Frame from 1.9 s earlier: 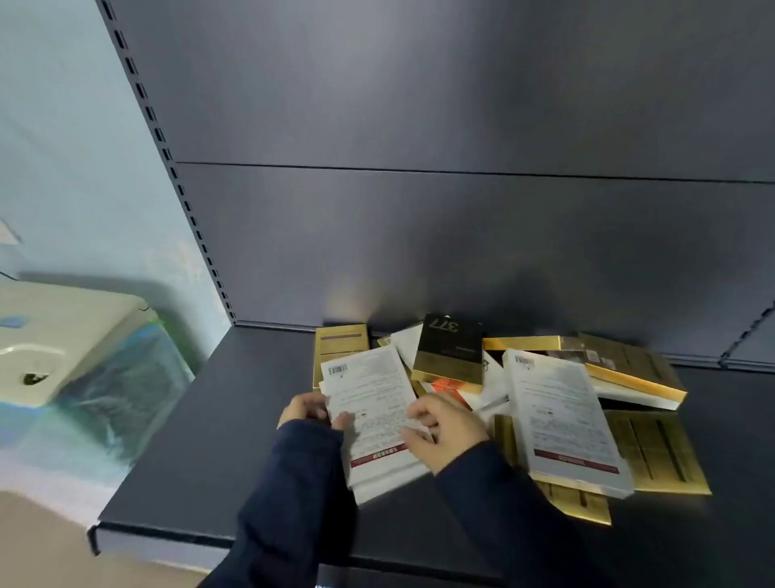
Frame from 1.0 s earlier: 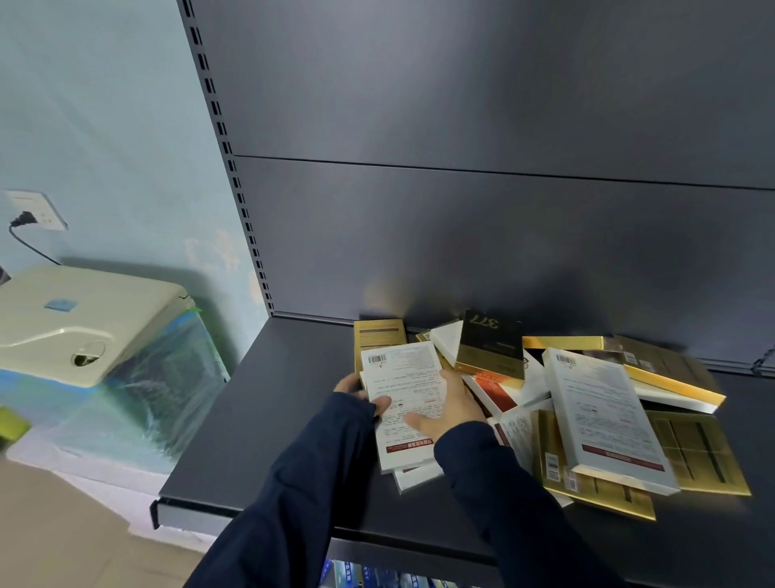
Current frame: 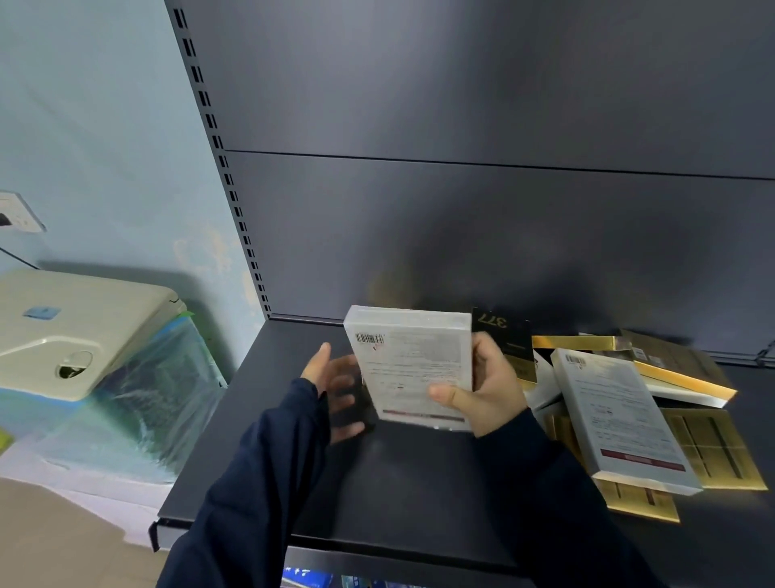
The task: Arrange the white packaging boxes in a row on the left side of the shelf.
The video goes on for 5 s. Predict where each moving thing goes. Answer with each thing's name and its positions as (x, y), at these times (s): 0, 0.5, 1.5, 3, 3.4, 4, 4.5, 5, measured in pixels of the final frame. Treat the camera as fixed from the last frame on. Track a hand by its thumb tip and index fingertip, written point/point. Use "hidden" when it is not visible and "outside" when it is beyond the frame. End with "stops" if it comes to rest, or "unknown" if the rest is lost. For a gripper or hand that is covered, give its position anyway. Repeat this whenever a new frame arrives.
white box with red label: (414, 370) (415, 413) (374, 394) (260, 432) stops
white box with red label: (409, 313) (399, 338) (432, 390) (343, 438) stops
white box with red label: (541, 382) (541, 382) (541, 382) (477, 362) (484, 361) (540, 362) (546, 342) (484, 432)
gold and black 377 box: (506, 339) (506, 339) (506, 339) (502, 344) (505, 330) (614, 330) (619, 345) (619, 345)
left hand: (331, 343)/(365, 367) (384, 360)/(384, 343) (389, 373)/(387, 375) (430, 405)/(418, 383) (479, 390)/(458, 364) (541, 434)/(552, 384) (520, 369)/(529, 345) (436, 495)/(428, 450)
right hand: (424, 393)/(441, 350) (456, 344)/(468, 303) (425, 399)/(442, 375) (497, 354)/(529, 329) (478, 356)/(517, 314) (615, 330)/(625, 327) (583, 335)/(592, 341) (489, 368)/(486, 357)

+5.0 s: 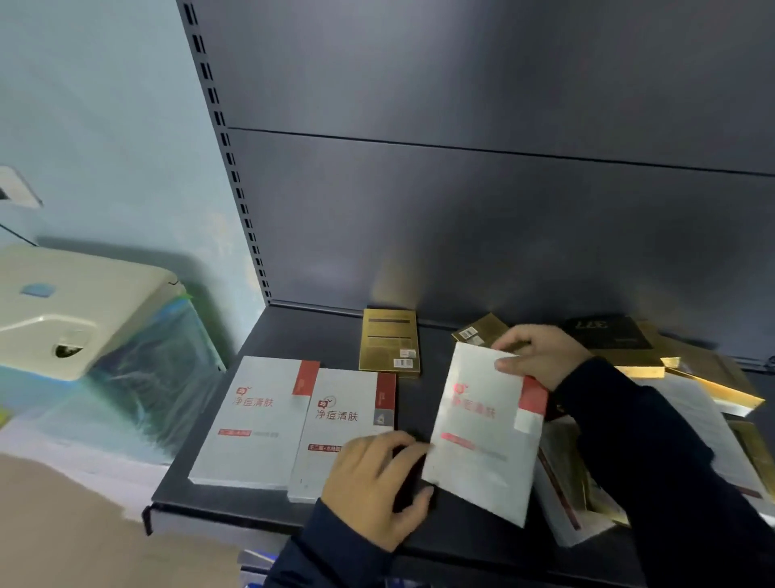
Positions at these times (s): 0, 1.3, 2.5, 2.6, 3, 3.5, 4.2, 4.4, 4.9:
white box with red label: (488, 430) (453, 430) stops
white box with red label: (702, 430) (687, 430) (588, 477) (567, 462) (451, 432) (248, 415) (270, 409) stops
white box with red label: (567, 485) (567, 485) (567, 485) (567, 485) (567, 485) (567, 485) (567, 485) (567, 485) (584, 459)
gold and black 377 box: (665, 493) (665, 493) (665, 493) (665, 493) (631, 491) (605, 489) (618, 481) (659, 416) (709, 417)
left hand: (434, 492)/(428, 445) (545, 462)/(528, 424) (529, 405)/(528, 359) (490, 403)/(512, 406) (426, 414)/(428, 386) (240, 388)/(235, 387) (417, 419)/(408, 388) (518, 458)/(495, 399) (520, 412)/(524, 406)
right hand: (493, 364)/(491, 352) (653, 430)/(699, 419) (608, 423)/(596, 380) (582, 386)/(582, 337) (482, 352)/(490, 340) (544, 484)/(600, 420) (616, 547)/(631, 434) (643, 460)/(705, 403) (599, 513)/(582, 422)

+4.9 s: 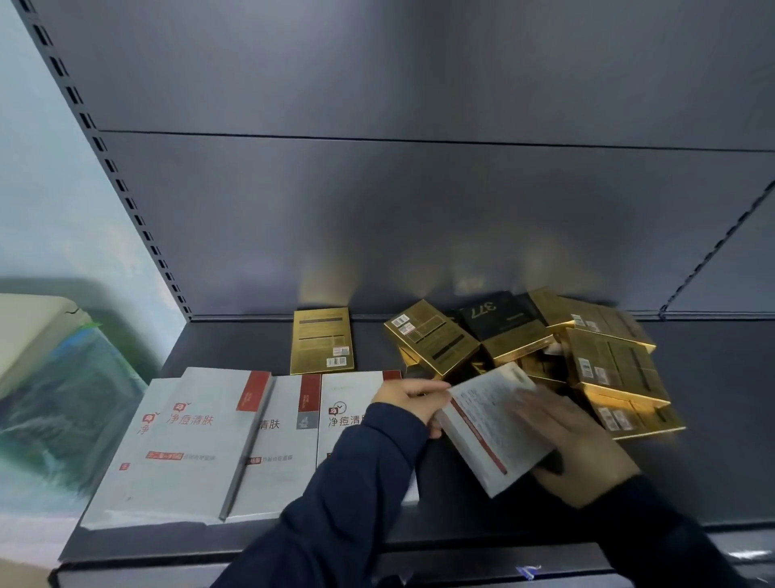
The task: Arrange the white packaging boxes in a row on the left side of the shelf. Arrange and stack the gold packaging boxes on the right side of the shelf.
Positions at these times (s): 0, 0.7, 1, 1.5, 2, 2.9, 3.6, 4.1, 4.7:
white box with red label: (496, 427) (354, 420) (310, 434) (312, 433) (302, 439) stops
white box with red label: (590, 341) (590, 341) (590, 341) (590, 341) (590, 341) (590, 341) (590, 341) (602, 321) (603, 321)
gold and black 377 box: (505, 325) (505, 325) (505, 325) (505, 325) (505, 325) (505, 325) (471, 328) stops
gold and black 377 box: (608, 324) (608, 324) (608, 324) (608, 324) (608, 324) (599, 321) (591, 316) (683, 333) (683, 344)
left hand: (449, 391)/(453, 384) (323, 438)/(317, 414) (307, 469)/(294, 436) (341, 432)/(325, 439) (488, 354)/(516, 371) (618, 347)/(602, 336) (545, 331)/(534, 328) (569, 340)/(559, 323) (560, 276)/(564, 285)
right hand: (528, 471)/(504, 391) (377, 401)/(380, 392) (342, 425)/(352, 377) (349, 412)/(352, 382) (592, 346)/(553, 351) (606, 356)/(625, 314) (612, 312)/(620, 326) (701, 343)/(701, 353) (607, 298)/(604, 284)

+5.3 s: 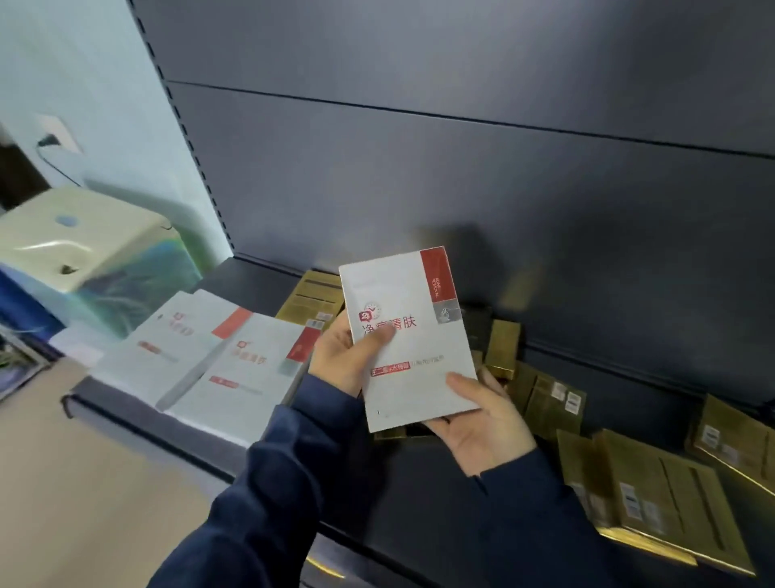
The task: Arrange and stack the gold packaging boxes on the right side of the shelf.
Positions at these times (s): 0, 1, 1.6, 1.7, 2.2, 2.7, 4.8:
white box with red label: (406, 337) (152, 350) (154, 343) (161, 345) (195, 371) stops
gold and black 377 box: (311, 301) (311, 301) (311, 301) (311, 301) (324, 297) (337, 293) (438, 420)
gold and black 377 box: (455, 335) (455, 335) (455, 335) (486, 341) (564, 367) (558, 366) (558, 366)
gold and black 377 box: (388, 324) (388, 324) (375, 320) (395, 327) (461, 351) (459, 340) (483, 432)
left hand: (391, 328)/(395, 320) (226, 342)/(230, 329) (282, 351)/(296, 331) (299, 358)/(313, 338) (327, 301)/(316, 281) (356, 316)/(326, 278) (450, 382)/(467, 413)
right hand: (439, 381)/(433, 350) (243, 361)/(286, 350) (352, 345)/(401, 330) (374, 354)/(422, 335) (438, 379)/(496, 354) (459, 353)/(503, 348) (552, 393)/(504, 401)

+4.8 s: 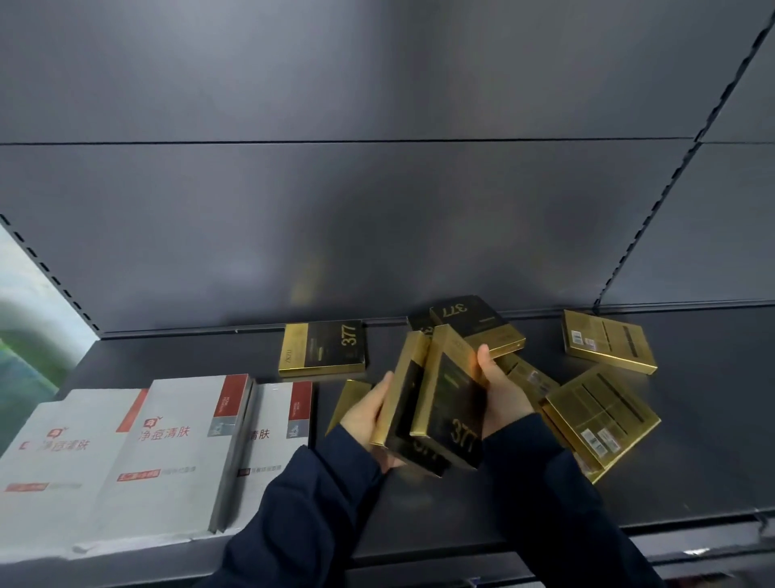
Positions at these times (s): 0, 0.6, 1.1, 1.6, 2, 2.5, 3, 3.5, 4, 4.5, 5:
gold and black 377 box: (407, 406) (462, 449) (437, 398) (518, 503) stops
gold and black 377 box: (476, 325) (476, 325) (476, 325) (476, 325) (476, 325) (477, 325) (491, 356) (462, 431) (516, 417) (487, 401) (402, 441)
gold and black 377 box: (451, 395) (489, 392) (519, 406) (529, 450) (474, 462) (485, 460) (488, 393) stops
gold and black 377 box: (351, 406) (351, 406) (351, 406) (383, 422) (375, 418) (375, 418) (386, 420) (391, 421) (422, 465) (415, 509) (415, 509)
gold and black 377 box: (529, 379) (529, 379) (529, 379) (529, 379) (529, 379) (529, 379) (529, 379) (529, 379) (529, 379) (529, 379) (502, 370)
left hand: (404, 369)/(428, 389) (439, 425)/(426, 364) (405, 396)/(401, 354) (416, 454)/(411, 407) (463, 481)/(453, 402) (491, 476)/(480, 411) (384, 404)/(370, 366) (411, 457)/(394, 375) (417, 430)/(389, 389) (446, 427)/(442, 383) (387, 452)/(372, 408)
right hand: (479, 347)/(445, 370) (496, 376)/(481, 376) (536, 376)/(515, 387) (529, 416)/(542, 410) (478, 421)/(493, 392) (465, 345)/(512, 311) (515, 401)/(490, 323) (455, 425)/(459, 361) (501, 464)/(498, 411) (483, 446)/(487, 433) (518, 407)/(518, 360)

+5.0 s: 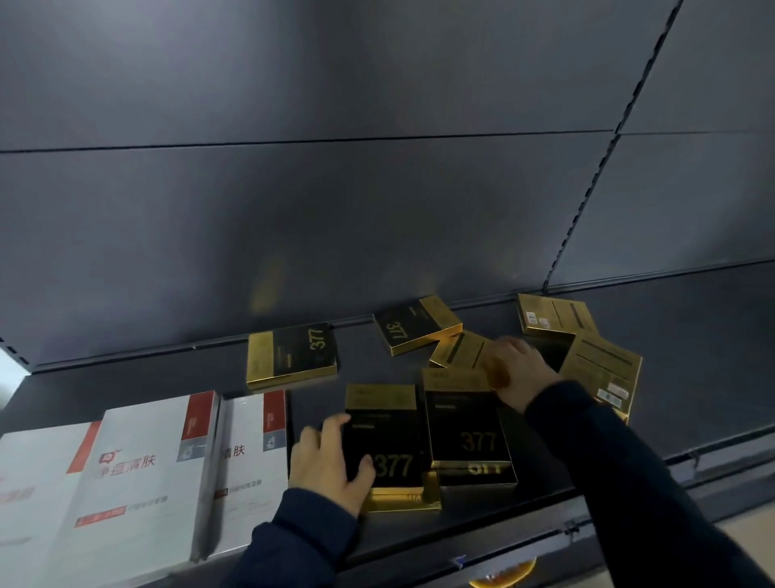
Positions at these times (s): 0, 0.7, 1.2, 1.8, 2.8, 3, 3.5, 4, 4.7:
gold and black 377 box: (602, 373) (602, 373) (602, 373) (587, 356) (504, 334) (519, 344) (515, 364) (482, 400) (466, 428)
gold and black 377 box: (292, 355) (290, 347) (292, 348) (320, 349) (319, 346) (320, 345) (334, 318) (382, 439) (379, 439)
gold and black 377 box: (470, 355) (494, 365) (473, 435) (473, 440) (473, 440) (473, 440) (473, 440) (473, 440) hidden
left hand: (369, 449)/(349, 408) (311, 366)/(302, 332) (341, 371)/(327, 337) (357, 381)/(326, 334) (360, 374)/(302, 336) (359, 372)/(308, 333) (363, 358)/(324, 293) (369, 497)/(398, 397) (374, 263)/(367, 299)
right hand: (487, 389)/(483, 344) (538, 374)/(488, 358) (478, 380)/(495, 379) (552, 365)/(591, 352) (541, 323)/(511, 322) (537, 347)/(526, 341) (531, 380)/(516, 368) (498, 402)/(501, 375) (464, 280)/(463, 307)

